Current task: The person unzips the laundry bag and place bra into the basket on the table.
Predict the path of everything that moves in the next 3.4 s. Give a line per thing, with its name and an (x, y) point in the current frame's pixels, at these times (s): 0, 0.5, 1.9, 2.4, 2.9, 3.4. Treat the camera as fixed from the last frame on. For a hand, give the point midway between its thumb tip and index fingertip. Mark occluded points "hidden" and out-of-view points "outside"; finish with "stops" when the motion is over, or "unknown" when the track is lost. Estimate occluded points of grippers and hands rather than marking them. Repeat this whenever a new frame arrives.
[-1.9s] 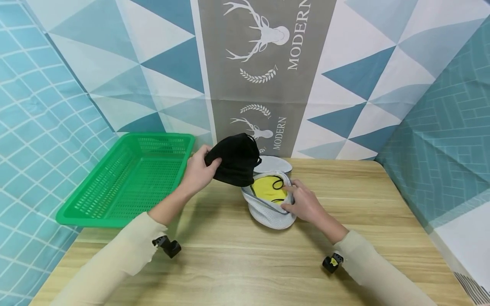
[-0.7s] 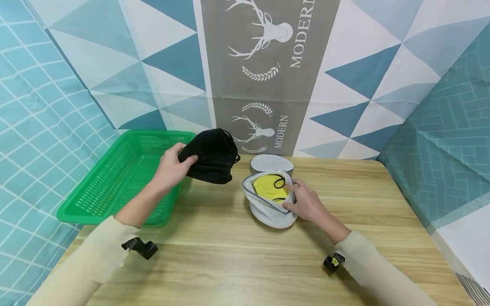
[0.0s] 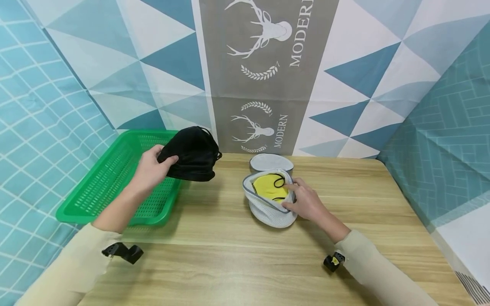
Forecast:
black bra: (191, 154) (176, 141) (168, 128) (162, 130) (160, 135) (160, 138)
left hand: (169, 155) (154, 145) (145, 131) (137, 132) (135, 137) (135, 140)

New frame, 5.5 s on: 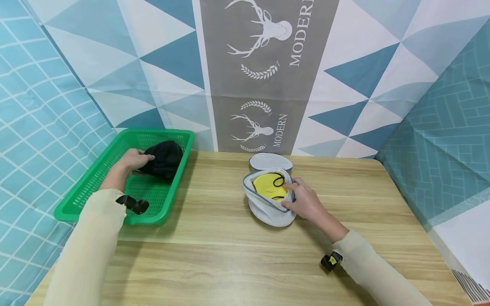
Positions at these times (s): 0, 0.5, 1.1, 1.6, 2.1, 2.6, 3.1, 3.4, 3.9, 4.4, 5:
left hand: (141, 153) (136, 148) (138, 146) (145, 141) (156, 138) (169, 139) (187, 141) (195, 143) (210, 148) (229, 159) (244, 168)

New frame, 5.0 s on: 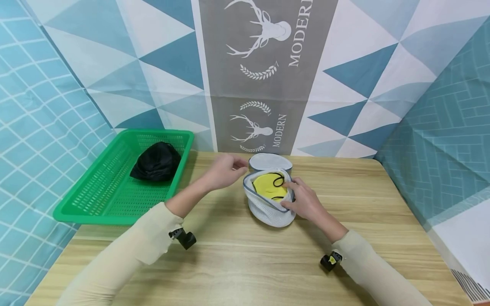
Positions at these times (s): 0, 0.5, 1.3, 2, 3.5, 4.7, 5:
left hand: (243, 168) (256, 175) (254, 179) (255, 192) (264, 196) (259, 186) (261, 184)

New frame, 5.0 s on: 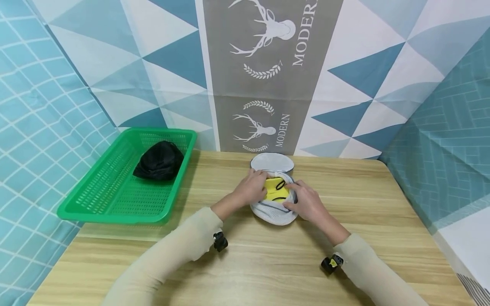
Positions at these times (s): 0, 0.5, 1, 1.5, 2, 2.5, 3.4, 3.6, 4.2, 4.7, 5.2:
yellow bra with black trim: (276, 189) (277, 189) (274, 188) (270, 187) (266, 185) (270, 187) (261, 184) (261, 185) (261, 180) (259, 175) (254, 166)
left hand: (263, 184) (266, 183) (263, 183) (254, 180) (251, 179) (260, 181) (244, 176) (245, 175) (242, 171) (240, 165) (236, 159)

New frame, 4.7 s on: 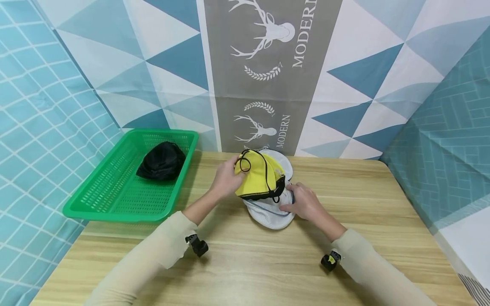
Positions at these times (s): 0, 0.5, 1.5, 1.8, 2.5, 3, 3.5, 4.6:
yellow bra with black trim: (260, 175) (254, 166) (233, 167) (226, 168) (207, 165) (193, 159) (189, 149) (172, 134)
white mesh laundry bag: (270, 207) (270, 201) (271, 196) stops
left hand: (241, 165) (236, 159) (215, 158) (208, 159) (189, 157) (177, 155) (171, 144) (152, 131)

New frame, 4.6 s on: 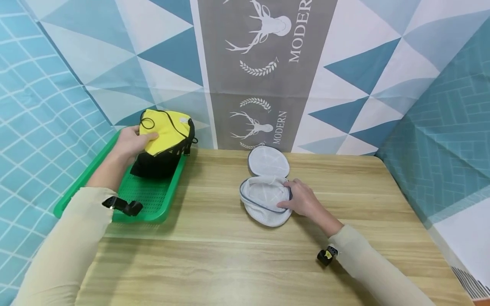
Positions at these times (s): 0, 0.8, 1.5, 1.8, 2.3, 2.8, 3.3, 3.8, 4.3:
yellow bra with black trim: (166, 132) (161, 132) (155, 136) (152, 138) (155, 146) (160, 149) stops
left hand: (146, 129) (140, 129) (136, 136) (132, 139) (138, 146) (142, 149) (139, 148) (138, 144) (141, 138)

